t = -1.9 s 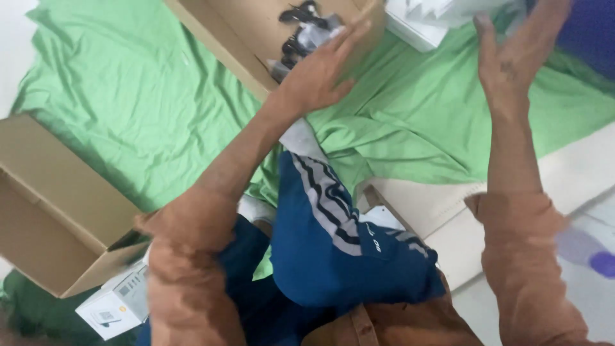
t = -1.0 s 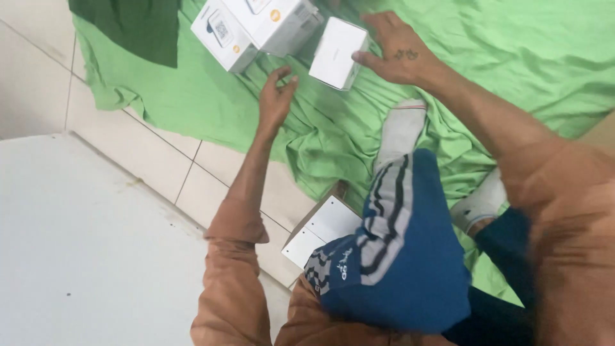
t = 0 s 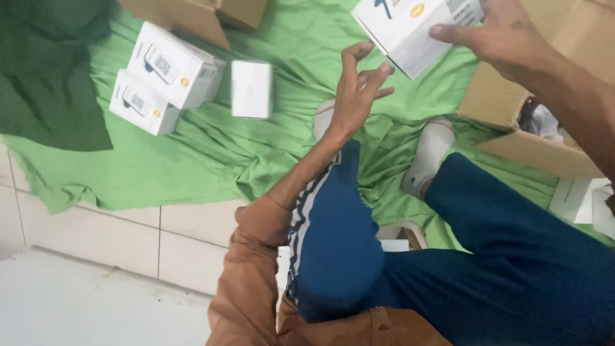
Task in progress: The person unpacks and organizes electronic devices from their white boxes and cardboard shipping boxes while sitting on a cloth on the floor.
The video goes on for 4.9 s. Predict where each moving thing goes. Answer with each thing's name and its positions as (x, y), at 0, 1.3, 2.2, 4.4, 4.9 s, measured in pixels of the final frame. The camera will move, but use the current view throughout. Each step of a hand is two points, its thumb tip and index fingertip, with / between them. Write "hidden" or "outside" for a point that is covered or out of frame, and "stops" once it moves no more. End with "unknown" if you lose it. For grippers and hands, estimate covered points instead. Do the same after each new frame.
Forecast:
white Jio device box with QR-code stand picture: (415, 27) (427, 66) (446, 3) (424, 62) (429, 42)
left hand: (380, 64)/(362, 44) (411, 86)/(392, 84) (427, 6)/(400, 7) unknown
right hand: (433, 37)/(445, 11) (443, 85)/(450, 77) (499, 50)/(520, 28) (433, 74)/(421, 58) (420, 67)/(454, 40)

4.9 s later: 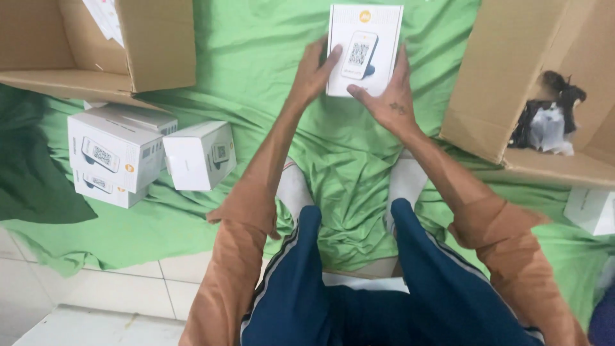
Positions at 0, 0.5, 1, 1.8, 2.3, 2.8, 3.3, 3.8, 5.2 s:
white Jio device box with QR-code stand picture: (363, 52) (351, 48) (346, 49) (343, 56) (343, 56) (343, 55) (346, 30) (358, 10) (347, 40)
left hand: (342, 56)/(326, 33) (328, 89)/(317, 60) (325, 85)/(322, 84) (320, 82)/(322, 95) (320, 82)/(319, 93) (317, 79)/(321, 90) (291, 82)/(303, 95) (314, 98)/(317, 50) (329, 106)/(320, 81)
right hand: (350, 93)/(386, 54) (365, 77)/(385, 55) (358, 79)/(363, 71) (356, 75)/(368, 79) (358, 75)/(370, 86) (360, 76)/(363, 99) (381, 66)/(367, 98) (417, 39)/(384, 71) (377, 78)/(362, 41)

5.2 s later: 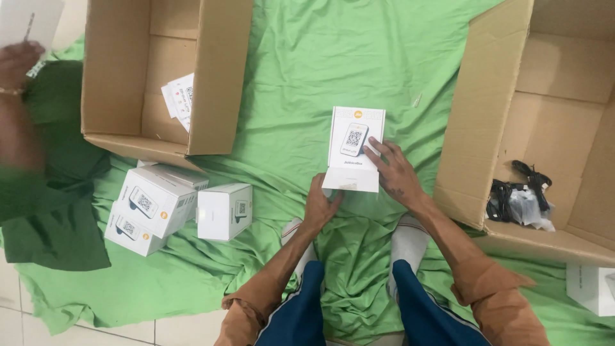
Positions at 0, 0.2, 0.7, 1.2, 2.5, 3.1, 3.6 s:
white Jio device box with QR-code stand picture: (355, 146) (356, 146) (356, 144) (357, 158) (348, 176) (354, 179) (363, 170)
left hand: (340, 192)/(333, 173) (339, 197)/(334, 178) (356, 202)/(359, 185) (347, 201)/(352, 186) (368, 226)/(368, 211) (341, 195)/(340, 180) (341, 178)/(343, 170)
right hand: (379, 173)/(365, 148) (380, 173)/(366, 148) (376, 175)/(366, 150) (384, 187)/(367, 162) (381, 218)/(362, 192) (385, 221)/(369, 193) (371, 219)/(350, 193)

